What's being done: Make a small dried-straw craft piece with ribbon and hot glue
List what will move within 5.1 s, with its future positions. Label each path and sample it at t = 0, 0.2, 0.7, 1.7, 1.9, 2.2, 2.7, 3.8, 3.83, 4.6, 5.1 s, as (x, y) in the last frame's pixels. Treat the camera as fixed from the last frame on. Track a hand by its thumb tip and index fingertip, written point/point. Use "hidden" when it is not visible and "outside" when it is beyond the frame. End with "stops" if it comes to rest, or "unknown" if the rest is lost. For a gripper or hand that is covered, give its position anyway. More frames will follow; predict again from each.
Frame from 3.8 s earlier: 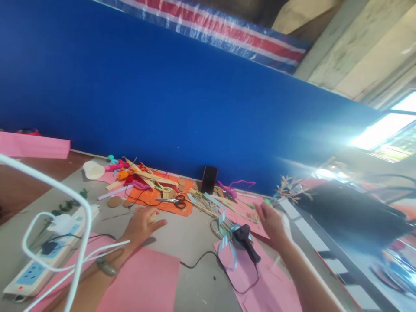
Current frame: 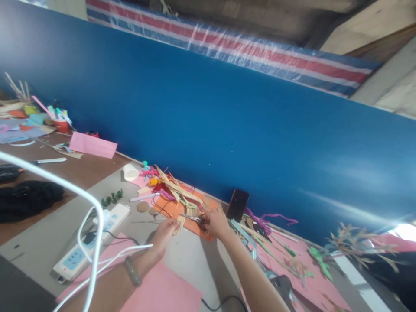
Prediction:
small tan woven straw piece: (179, 224) (180, 223) (182, 226) (189, 241) (186, 233) (185, 230) (181, 228) (189, 236) (189, 236) (195, 247) (194, 246)
black-handled scissors: (200, 220) (205, 216) (219, 235) (206, 242) (217, 241) (207, 254) (209, 258) (200, 272) (200, 272) (208, 249) (213, 244)
left hand: (182, 219)/(178, 229) (181, 219)/(177, 227) (184, 221)/(180, 230) (196, 243)/(189, 247) (192, 236)/(189, 241) (192, 235)/(188, 239) (188, 230)/(188, 233) (191, 240)/(190, 242) (191, 241)/(190, 243) (196, 250)/(195, 256) (195, 246)/(191, 251)
right hand: (206, 222)/(206, 218) (212, 216)/(211, 214) (216, 233)/(217, 243) (197, 246)/(202, 249) (204, 246)/(205, 251) (207, 260)/(211, 256) (204, 263)/(206, 261) (193, 277)/(202, 293) (193, 276)/(202, 293) (198, 255)/(200, 259) (202, 249)/(204, 257)

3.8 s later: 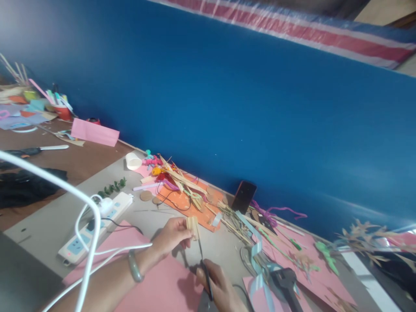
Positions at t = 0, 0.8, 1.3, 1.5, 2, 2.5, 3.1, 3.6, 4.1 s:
small tan woven straw piece: (192, 227) (198, 238) (198, 238) (198, 236) (192, 225) (191, 230) (192, 232) stops
black-handled scissors: (203, 263) (212, 240) (218, 237) (217, 236) (215, 254) (204, 265) stops
left hand: (195, 232)/(193, 234) (200, 241)/(198, 247) (199, 238)/(195, 242) (199, 238)/(191, 241) (196, 229)/(191, 231) (197, 234)/(194, 235) (193, 239)/(192, 238) stops
right hand: (196, 267)/(204, 282) (201, 245)/(203, 250) (205, 240)/(207, 248) (205, 238)/(208, 248) (207, 266)/(213, 274) (197, 274)/(207, 287) (201, 271)/(205, 283) (202, 269)/(205, 280) (200, 270)/(205, 288)

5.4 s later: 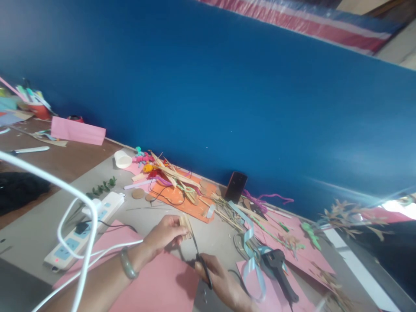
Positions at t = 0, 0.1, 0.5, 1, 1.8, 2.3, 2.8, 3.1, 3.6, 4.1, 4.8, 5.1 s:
small tan woven straw piece: (185, 226) (185, 226) (185, 227) (186, 230) (187, 236) (183, 225) (184, 228) (184, 228) (185, 229) (185, 229) (187, 232) (189, 233)
left hand: (189, 229)/(188, 233) (189, 229)/(188, 234) (189, 231)/(188, 234) (190, 234)/(189, 237) (192, 238)/(190, 242) (191, 228)/(189, 228) (192, 233)/(189, 232) (191, 234)/(187, 229) (192, 236)/(187, 230) (191, 235)/(188, 231) (193, 235)/(192, 237) (193, 233)/(192, 236)
right hand: (194, 262)/(199, 275) (193, 261)/(199, 275) (191, 263)/(204, 274) (191, 263)/(205, 273) (192, 259)/(208, 275) (204, 269)/(216, 274) (202, 269)/(215, 275) (201, 269)/(215, 275) (201, 267)/(213, 276) (204, 269)/(215, 275) (202, 267)/(213, 270) (204, 267)/(215, 270)

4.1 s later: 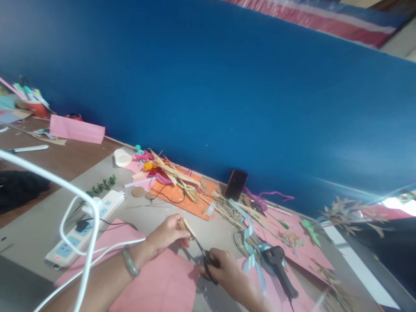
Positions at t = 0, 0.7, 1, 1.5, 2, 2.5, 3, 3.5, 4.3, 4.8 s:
small tan woven straw piece: (186, 227) (188, 230) (189, 231) (190, 231) (191, 233) (191, 234) (190, 236) (192, 235) (193, 230) (184, 217)
black-handled scissors: (203, 252) (202, 250) (203, 250) (203, 250) (202, 247) (202, 247) (203, 249) (208, 234) (203, 224) (203, 247)
left hand: (192, 233)/(188, 229) (194, 233)/(193, 235) (193, 230)/(193, 234) (193, 229)/(193, 234) (194, 231)/(193, 235) (194, 232)/(193, 235) (195, 233)/(191, 238) (196, 235)/(196, 235) (195, 234)/(192, 237) (188, 219)/(187, 225)
right hand: (205, 266)/(216, 272) (203, 264)/(214, 267) (205, 264)/(216, 267) (205, 263)/(216, 266) (203, 262)/(213, 265) (202, 261)/(214, 264) (203, 261)/(217, 265) (202, 241)/(210, 250) (200, 231)/(206, 240) (204, 260)/(212, 261)

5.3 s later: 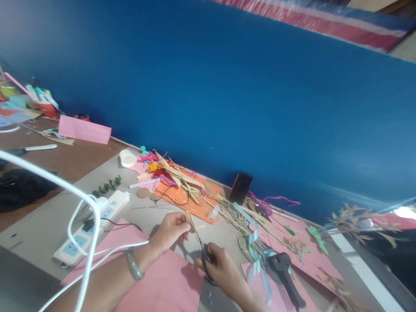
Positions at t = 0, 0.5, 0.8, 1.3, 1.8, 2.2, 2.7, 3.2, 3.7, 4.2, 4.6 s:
small tan woven straw piece: (189, 220) (189, 221) (189, 222) (192, 229) (194, 231) (194, 233) (194, 230) (191, 225) (192, 228) (193, 229) (195, 233)
black-handled scissors: (203, 248) (204, 249) (204, 250) (204, 250) (205, 250) (206, 253) (211, 251) (206, 255) stops
left hand: (191, 226)/(192, 229) (192, 226)/(192, 230) (192, 227)/(193, 231) (195, 232)/(194, 234) (196, 235)/(196, 237) (198, 237)/(195, 240) (198, 232)/(197, 236) (196, 229)/(191, 229) (196, 232)/(194, 232) (195, 230)/(195, 234) (197, 234)/(197, 237)
right hand: (200, 259)/(214, 263) (199, 258)/(210, 266) (198, 258)/(212, 266) (199, 258)/(211, 265) (198, 257)/(214, 265) (199, 259)/(216, 268) (206, 260)/(219, 267) (206, 267)/(217, 271) (204, 264)/(216, 269) stops

